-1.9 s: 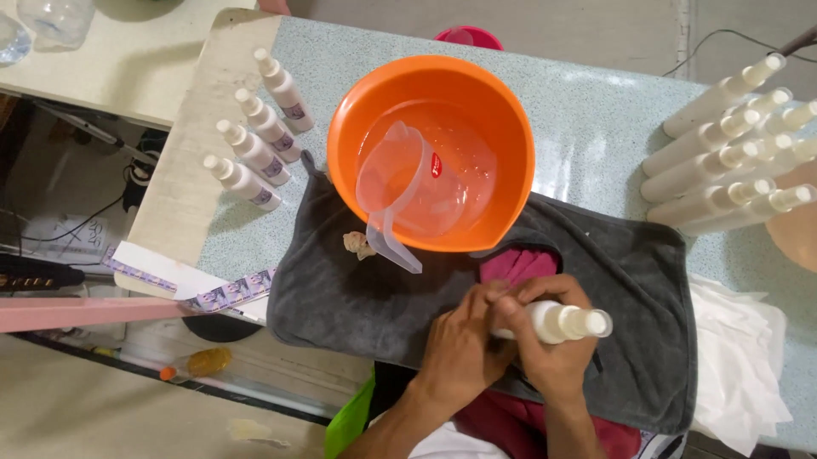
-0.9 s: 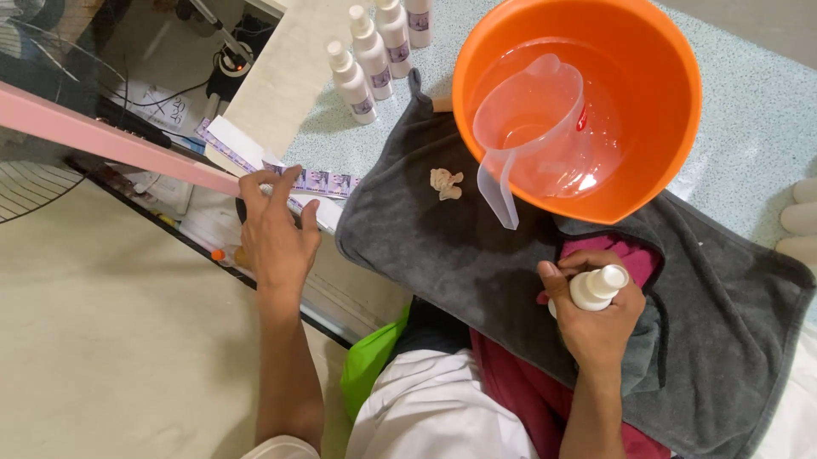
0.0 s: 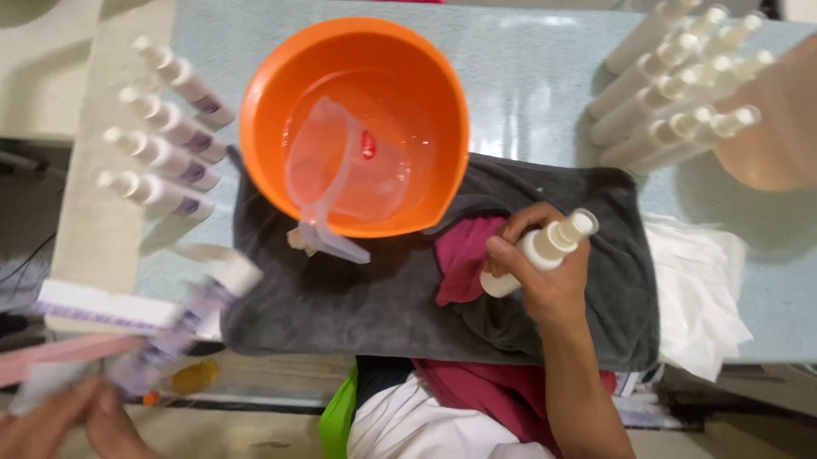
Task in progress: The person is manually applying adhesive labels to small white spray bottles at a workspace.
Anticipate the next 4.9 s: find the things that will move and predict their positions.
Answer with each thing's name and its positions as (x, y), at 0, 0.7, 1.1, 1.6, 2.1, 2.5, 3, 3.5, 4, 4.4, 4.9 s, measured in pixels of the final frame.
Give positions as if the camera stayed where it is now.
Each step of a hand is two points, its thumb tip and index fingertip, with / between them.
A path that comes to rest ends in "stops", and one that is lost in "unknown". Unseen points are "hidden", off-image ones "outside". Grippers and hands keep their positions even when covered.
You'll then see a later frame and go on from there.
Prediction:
white spray bottle: (534, 254) (560, 187) (616, 151) (602, 146) (596, 166) (613, 166) (601, 169) (595, 174) stops
strip of purple labels on backing paper: (185, 325) (541, 234) (584, 147) (570, 107) (563, 97) (602, 83) (608, 94) (622, 74) (621, 75) stops
left hand: (102, 389)/(117, 378) (534, 195)/(541, 181) (573, 167)/(553, 140) (549, 156)/(554, 162) (543, 156)/(512, 126) (565, 140)/(571, 120) (542, 149)/(551, 131) (546, 159)/(547, 142) (542, 155)/(549, 143) (537, 155)/(545, 148) (535, 152)/(543, 148)
right hand: (485, 239)/(507, 242) (521, 230)/(526, 188) (579, 148)/(591, 140) (574, 124)/(580, 123) (547, 180)/(565, 161) (559, 165)/(566, 157) (546, 163)/(550, 159) (545, 167)/(543, 162) stops

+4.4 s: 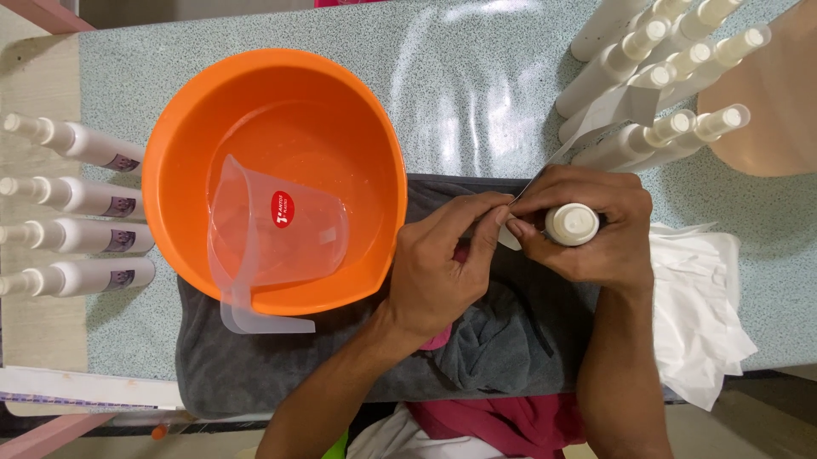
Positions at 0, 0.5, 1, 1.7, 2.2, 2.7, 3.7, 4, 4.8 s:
white spray bottle: (568, 224) (567, 223) (578, 224) (580, 223) (572, 214) (569, 211) (583, 200) (588, 198) (582, 199)
strip of purple labels on backing paper: (581, 134) (578, 133) (577, 140) (556, 148) (522, 140) (487, 121) (508, 162) (510, 146) (522, 149)
small purple adhesive label: hidden hidden hidden hidden hidden hidden (533, 218) (534, 211) (512, 204)
left hand: (501, 210)/(509, 199) (497, 207)/(508, 199) (510, 212)/(519, 205) (510, 220)/(514, 211) (508, 214)/(508, 208) (498, 213)/(502, 204) (527, 245)/(529, 237) (534, 246)/(536, 235) (514, 223)/(511, 211)
right hand: (512, 222)/(511, 214) (512, 220)/(512, 216) (521, 226)/(525, 223) (527, 227)/(529, 224) (516, 217)/(519, 201) (518, 206)/(521, 196) (561, 200)/(544, 135) (551, 199)/(554, 127) (528, 202)/(548, 130)

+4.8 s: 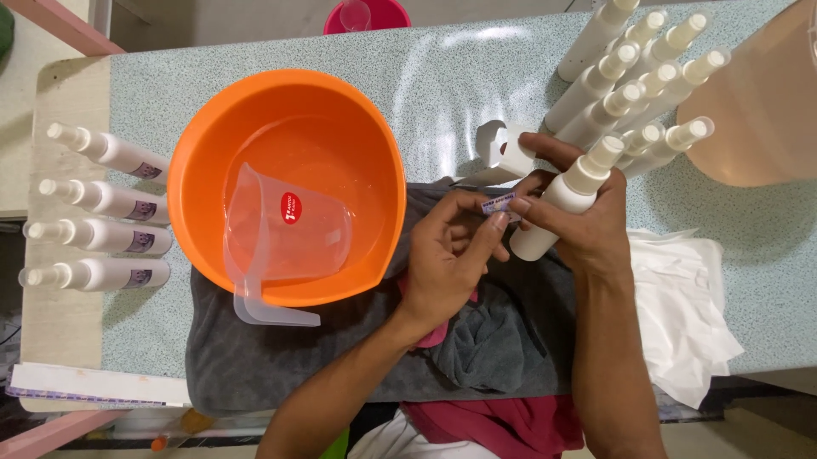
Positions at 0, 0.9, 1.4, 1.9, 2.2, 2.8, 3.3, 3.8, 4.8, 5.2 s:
white spray bottle: (563, 200) (529, 175) (523, 170) (517, 164) (526, 163) (513, 167) stops
strip of purple labels on backing paper: (508, 156) (484, 117) (497, 116) (482, 101) (509, 91) (496, 96) (495, 93) (492, 94) (496, 95) (502, 95)
small purple adhesive label: (499, 205) (504, 223) (503, 216) (515, 204) (511, 210) (507, 209) (502, 211) stops
left hand: (500, 220)/(498, 211) (503, 220)/(499, 221) (500, 214)/(501, 207) (511, 203)/(505, 197) (508, 208)/(503, 202) (501, 208)/(495, 203) stops
right hand: (514, 203)/(531, 139) (560, 152)/(532, 121) (555, 154)/(529, 117) (545, 172)/(539, 118) (548, 180)/(549, 115) (536, 197)/(539, 121) (528, 197)/(539, 125) (533, 199)/(540, 124) (517, 196)/(539, 124) (518, 197)/(538, 124)

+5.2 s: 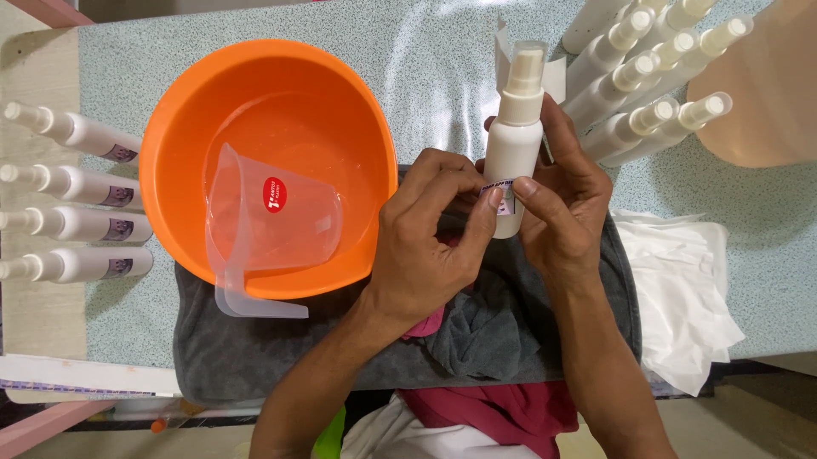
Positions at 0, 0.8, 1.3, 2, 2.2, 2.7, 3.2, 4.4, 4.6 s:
white spray bottle: (512, 150) (512, 150) (519, 150) (520, 151) (520, 150) (526, 153) (530, 158) (507, 147) (483, 156)
strip of purple labels on backing paper: (503, 69) (561, 78) (567, 73) (573, 69) (576, 69) (588, 59) (588, 46) (492, 76) (520, 80)
small purple adhesive label: (499, 199) (501, 198) (505, 197) (504, 198) (504, 198) (509, 202) (519, 206) (507, 179) (487, 196)
left hand: (495, 194)/(485, 189) (495, 194)/(488, 190) (493, 197)/(487, 193) (494, 200)/(488, 200) (493, 199)/(488, 199) (494, 202)/(488, 202) (503, 208)/(486, 213) (495, 189)/(495, 191) (484, 177)/(479, 192)
right hand: (518, 182)/(542, 101) (518, 182)/(544, 103) (527, 182)/(548, 98) (527, 182)/(549, 97) (528, 184)/(552, 99) (538, 193)/(558, 102) (549, 197)/(555, 102) (529, 167)/(523, 93) (506, 179)/(511, 106)

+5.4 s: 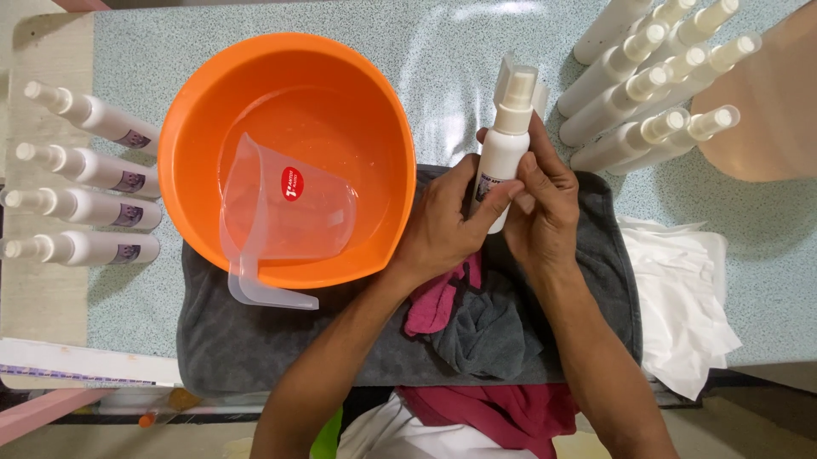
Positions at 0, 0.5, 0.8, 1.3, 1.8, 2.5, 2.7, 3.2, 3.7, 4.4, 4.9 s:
white spray bottle: (503, 156) (497, 160) (504, 156) (486, 165) (508, 157) (503, 165) (505, 165) (497, 163) (504, 166) (503, 169) (521, 166)
strip of purple labels on backing paper: (504, 79) (492, 82) (544, 97) (478, 89) (492, 98) (484, 99) (483, 98) (474, 103) (480, 99) (478, 96) (502, 92)
small purple adhesive label: (488, 189) (479, 194) (492, 190) (470, 195) (497, 194) (506, 198) (500, 199) (484, 199) (502, 201) (509, 204) (521, 199)
left hand: (513, 181)/(490, 189) (506, 185)/(481, 196) (518, 198)/(489, 190) (500, 178)/(479, 192) (512, 198)/(487, 183) (499, 181)/(488, 197) (484, 174)/(487, 198) (511, 191)/(482, 193) (490, 179)/(485, 201) (506, 190)/(489, 190) (520, 206)/(505, 188)
right hand: (528, 157)/(528, 110) (524, 167)/(523, 119) (527, 157)/(527, 112) (508, 164)/(508, 121) (536, 153)/(512, 120) (533, 152)/(506, 129) (533, 154)/(504, 128) (524, 157)/(503, 124) (532, 156)/(507, 125) (537, 149)/(506, 131) (552, 145)/(521, 124)

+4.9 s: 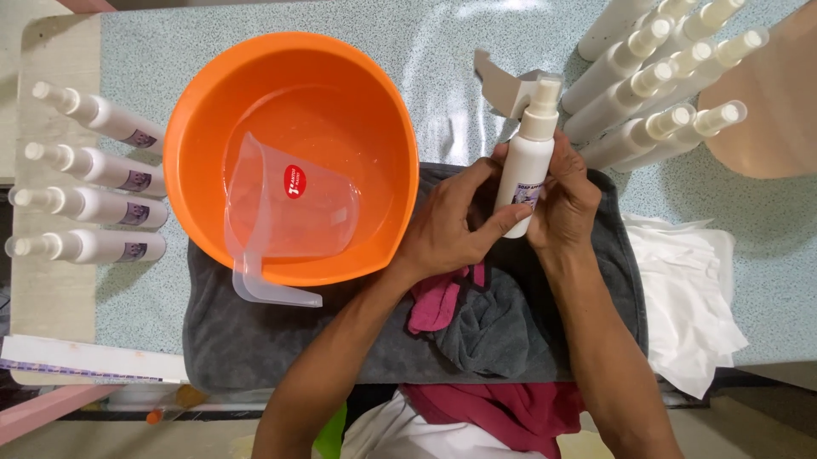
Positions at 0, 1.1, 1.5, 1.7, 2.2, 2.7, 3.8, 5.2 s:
white spray bottle: (526, 163) (518, 162) (508, 162) (508, 161) (501, 164) (499, 164) (508, 168) (510, 164)
strip of purple labels on backing paper: (507, 89) (497, 83) (488, 88) (491, 87) (492, 94) (492, 99) (488, 98) (496, 95)
small purple adhesive label: (526, 196) (527, 197) (510, 195) (509, 192) (491, 195) (494, 195) (506, 196) (510, 192)
left hand: (525, 204)/(510, 186) (517, 190)/(504, 187) (516, 189)/(499, 188) (517, 200)/(493, 189) (518, 188)/(491, 192) (519, 202)/(492, 192) (503, 176)/(493, 202) (511, 190)/(497, 187)
right hand: (557, 142)/(526, 122) (548, 148)/(518, 117) (539, 144)/(515, 116) (538, 142)/(514, 114) (521, 148)/(511, 117) (522, 143)/(508, 118) (532, 143)/(513, 122) (530, 134)/(504, 132)

